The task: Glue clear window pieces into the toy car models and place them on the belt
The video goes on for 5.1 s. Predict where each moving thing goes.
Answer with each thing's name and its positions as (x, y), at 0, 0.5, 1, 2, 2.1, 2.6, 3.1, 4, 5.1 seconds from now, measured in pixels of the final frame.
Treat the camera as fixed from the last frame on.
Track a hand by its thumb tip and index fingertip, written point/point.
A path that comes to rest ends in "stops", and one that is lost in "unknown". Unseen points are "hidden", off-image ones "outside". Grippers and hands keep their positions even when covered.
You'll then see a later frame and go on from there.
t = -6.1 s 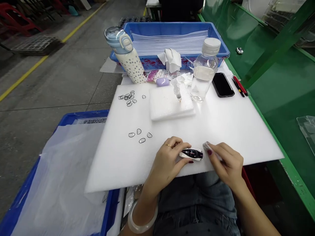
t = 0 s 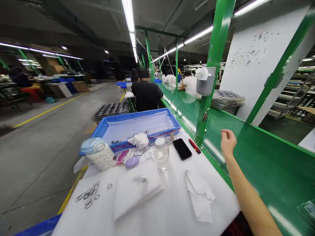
black and white toy car: hidden hidden (180, 196) outside outside outside outside outside outside
white wiping cloth: (200, 195) (200, 195) (200, 195) (200, 195) (200, 195) (200, 195) (200, 195) (200, 195) (176, 228)
clear glue syringe: (140, 180) (140, 180) (140, 180) (168, 224) outside (167, 231) (167, 233) (130, 188) (130, 188)
right hand: (225, 129)/(221, 131) (202, 129)/(204, 128) (192, 201)/(183, 191) (171, 217)/outside (177, 216)/outside (173, 217)/outside (173, 214)/outside (196, 160)/(195, 163) unknown

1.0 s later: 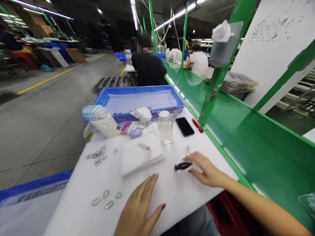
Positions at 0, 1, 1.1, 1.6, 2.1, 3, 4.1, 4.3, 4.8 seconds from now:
black and white toy car: (183, 167) (151, 212) (151, 211) (150, 209) (151, 209) (148, 216) stops
white wiping cloth: (190, 153) (190, 153) (190, 153) (190, 153) (190, 153) (190, 153) (165, 195) (156, 210) (148, 222)
clear glue syringe: (144, 147) (171, 186) (170, 196) (170, 191) (170, 193) (136, 154) stops
clear black-rimmed window piece: (109, 205) (109, 205) (109, 205) (109, 205) (109, 205) hidden (144, 220) (142, 222) (144, 229)
left hand: (157, 205)/(157, 180) (168, 209)/(158, 195) (167, 210)/(158, 195) (167, 209)/(157, 195) (166, 208)/(158, 197) (105, 208)/(109, 206) (141, 226)/(146, 214) (140, 229)/(145, 216) (140, 230)/(141, 222)
right hand: (192, 172)/(185, 164) (175, 180)/(168, 198) (182, 180)/(173, 207) (177, 180)/(173, 200) (178, 178)/(171, 202) (200, 139)/(198, 142) unknown

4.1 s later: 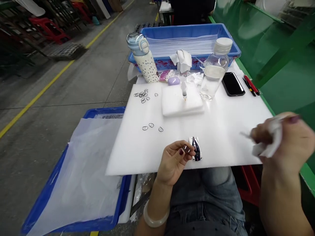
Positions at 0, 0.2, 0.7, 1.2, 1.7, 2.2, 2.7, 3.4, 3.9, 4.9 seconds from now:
white wiping cloth: (210, 141) (204, 144) (197, 150) (194, 153) (219, 151) (208, 153) (196, 157) (186, 156) (240, 147) (208, 151)
clear black-rimmed window piece: (187, 149) (184, 150) (186, 154) (187, 152) (190, 151) (183, 153) (180, 155) (185, 153) (188, 152) hidden
left hand: (190, 150)/(190, 145) (188, 152)/(189, 147) (189, 153)/(187, 149) (191, 152)/(189, 148) (190, 153)/(193, 148) (183, 153)/(184, 149) (184, 154)/(183, 149) (188, 155)/(183, 151) (188, 155)/(189, 149) (192, 152)/(194, 143)

